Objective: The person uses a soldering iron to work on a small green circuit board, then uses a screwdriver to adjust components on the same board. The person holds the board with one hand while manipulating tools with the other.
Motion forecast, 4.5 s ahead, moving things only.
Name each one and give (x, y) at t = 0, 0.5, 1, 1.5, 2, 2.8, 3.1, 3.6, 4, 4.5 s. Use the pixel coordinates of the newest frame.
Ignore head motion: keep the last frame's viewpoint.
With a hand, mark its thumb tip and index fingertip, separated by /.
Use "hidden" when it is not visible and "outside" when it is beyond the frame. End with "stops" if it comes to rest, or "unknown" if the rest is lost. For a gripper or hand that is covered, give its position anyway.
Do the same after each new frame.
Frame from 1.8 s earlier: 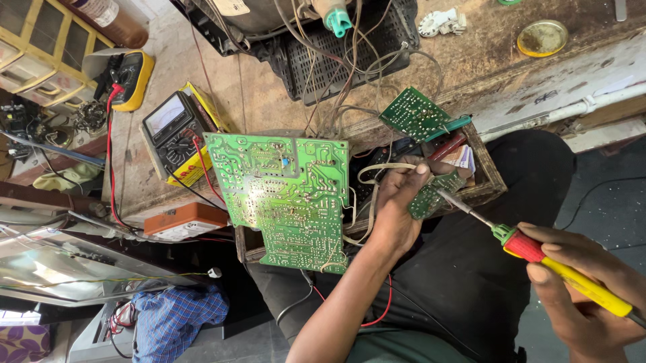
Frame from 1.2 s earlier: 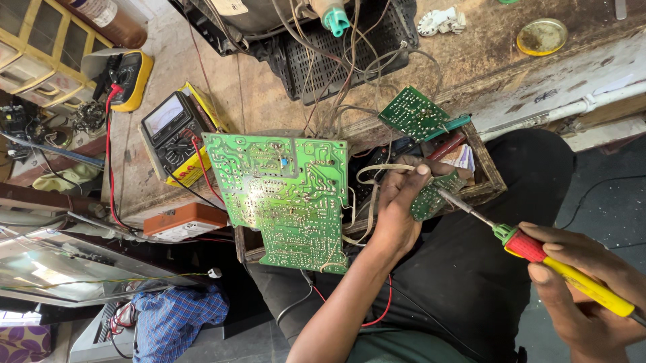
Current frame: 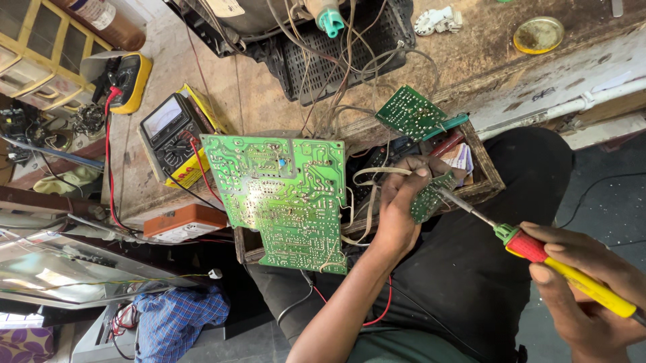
yellow and red soldering iron: (536, 253) (540, 248) (541, 248) (538, 246) (545, 239) (540, 246) stops
left hand: (423, 174)/(437, 170) (425, 176)/(436, 170) (423, 177)/(427, 176) (422, 181)/(423, 178) (421, 182)/(425, 176) (421, 178)/(424, 177) (421, 183)/(424, 176) (415, 180)/(423, 174) (414, 182)/(422, 178) (416, 184)/(421, 181)
right hand: (535, 259)/(556, 244) (541, 253)/(558, 242) (541, 255)/(560, 245) (540, 252)/(556, 240) (548, 246)/(563, 246) (540, 251)/(556, 240) stops

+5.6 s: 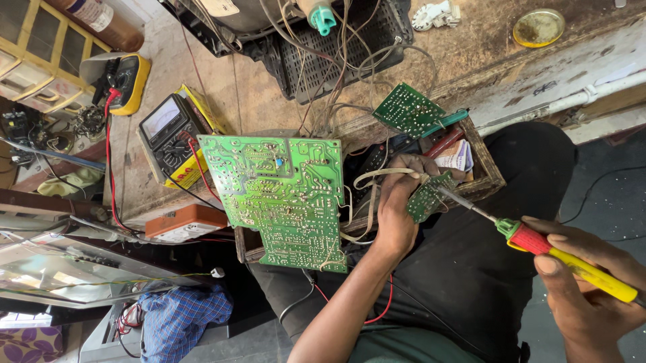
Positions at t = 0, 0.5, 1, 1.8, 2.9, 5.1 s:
yellow and red soldering iron: (540, 246) (536, 251) (539, 251) (539, 253) (593, 236) hidden
small light green circuit board: (429, 198) (432, 198) (431, 201) (432, 199) (430, 196) (397, 197)
right hand: (542, 254)/(558, 237) (535, 255)/(551, 242) (541, 258)/(556, 239) (540, 258)/(554, 244) (585, 243)/(602, 230) unknown

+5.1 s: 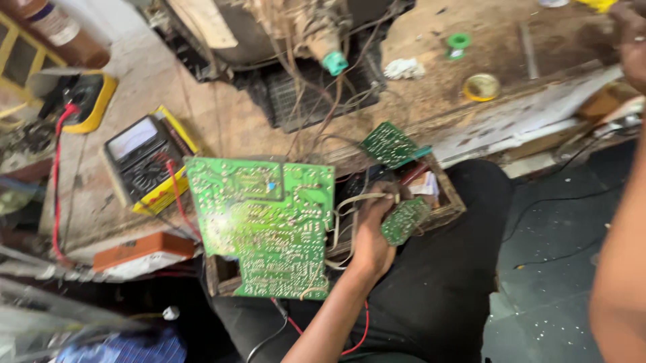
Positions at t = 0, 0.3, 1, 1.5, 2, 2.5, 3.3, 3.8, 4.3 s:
small light green circuit board: (405, 221) (406, 218) (419, 222) (512, 47) (505, 45) stops
round yellow flux tin: (481, 88) (481, 88) (481, 88) (481, 88) (481, 88) (481, 88) (490, 82) (438, 195) (434, 199)
beige ribbon cable: (353, 200) (355, 199) (358, 203) (362, 209) (367, 211) (369, 212) (367, 218) stops
left hand: (389, 197)/(398, 194) (387, 197)/(394, 191) (391, 197)/(397, 197) (400, 197)/(405, 193) (412, 197)/(415, 191) (413, 202)/(418, 202) (417, 202)/(418, 200) stops

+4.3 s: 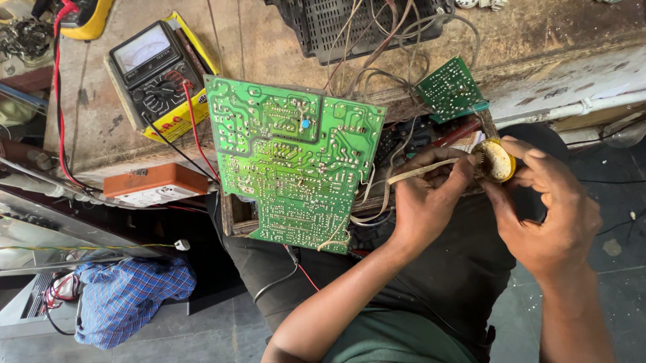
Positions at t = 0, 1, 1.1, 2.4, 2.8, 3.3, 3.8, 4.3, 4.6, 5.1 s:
small dark green square circuit board: (449, 91) (449, 91) (449, 91) (454, 62) (463, 62) (456, 59) (457, 59) (455, 61) stops
round yellow flux tin: (494, 160) (507, 152) (558, 99) (564, 23) stops
beige ribbon cable: (401, 176) (401, 182) (385, 176) (395, 115) (397, 116) (393, 112) stops
left hand: (468, 162)/(468, 157) (470, 166)/(469, 167) (448, 160)/(449, 160) (438, 84)/(422, 61) (426, 76)/(425, 69) (421, 76)/(420, 65) (422, 75)/(424, 60) (425, 72)/(426, 50) stops
right hand: (484, 177)/(533, 146) (502, 171)/(561, 149) (538, 124)/(620, 85) (460, 81)/(499, 13) (472, 68)/(486, 15) (466, 76)/(496, 4) (467, 76)/(498, 7) (465, 75)/(496, 10) stops

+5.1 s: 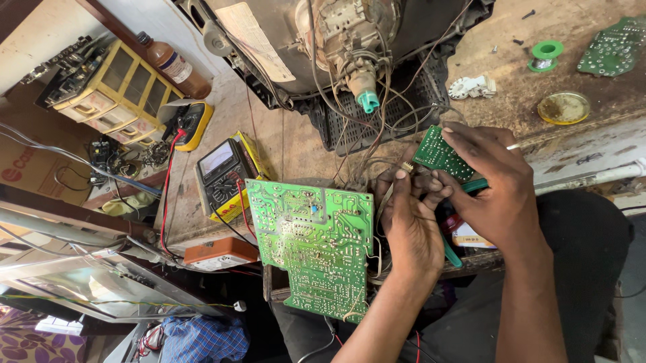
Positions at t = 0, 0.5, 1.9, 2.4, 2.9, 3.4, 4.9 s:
small dark green square circuit board: (442, 154) (442, 153) (442, 154) (442, 154) (442, 155) (459, 153) (463, 153)
beige ribbon cable: (384, 202) (384, 201) (384, 202) (384, 202) (384, 203) (393, 233) (382, 210)
left hand: (402, 174)/(408, 152) (402, 174)/(407, 160) (402, 175)/(407, 157) (400, 175)/(410, 151) (401, 177)/(410, 156) (425, 198)/(432, 189) (411, 173)/(419, 169)
right hand: (441, 172)/(443, 129) (440, 172)/(442, 129) (440, 171)/(440, 129) (439, 172)/(440, 130) (438, 172)/(441, 129) (451, 177)/(476, 117) (444, 179)/(461, 123)

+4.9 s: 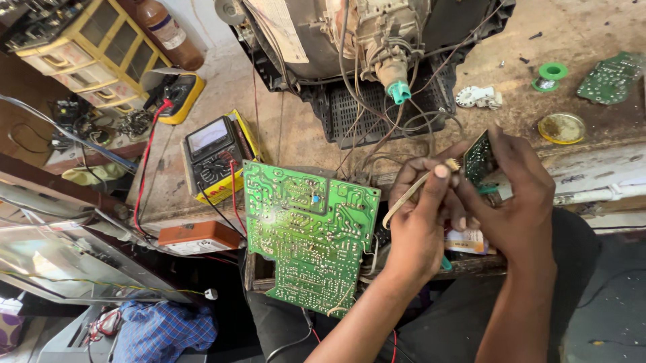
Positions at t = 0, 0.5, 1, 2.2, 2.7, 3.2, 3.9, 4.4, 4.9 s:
small dark green square circuit board: (476, 157) (486, 138) (484, 140) (479, 143) (475, 153) (476, 162) (476, 159) (480, 160) (486, 153)
beige ribbon cable: (398, 205) (409, 206) (405, 191) (400, 193) (397, 191) (393, 181) (399, 193) (403, 200) (423, 221)
left hand: (434, 170)/(439, 168) (460, 152)/(456, 147) (464, 147)/(461, 144) (456, 150)/(453, 146) (449, 149)/(451, 147) (454, 152)/(453, 139) (456, 159)/(452, 138) (459, 159)/(455, 138) (469, 163)/(466, 140)
right hand: (459, 181)/(488, 126) (479, 161)/(482, 130) (479, 162)/(471, 141) (474, 172)/(475, 143) (466, 172)/(484, 141) (460, 169)/(489, 141) (461, 167)/(487, 141) (465, 167)/(489, 142) (473, 164)/(494, 137)

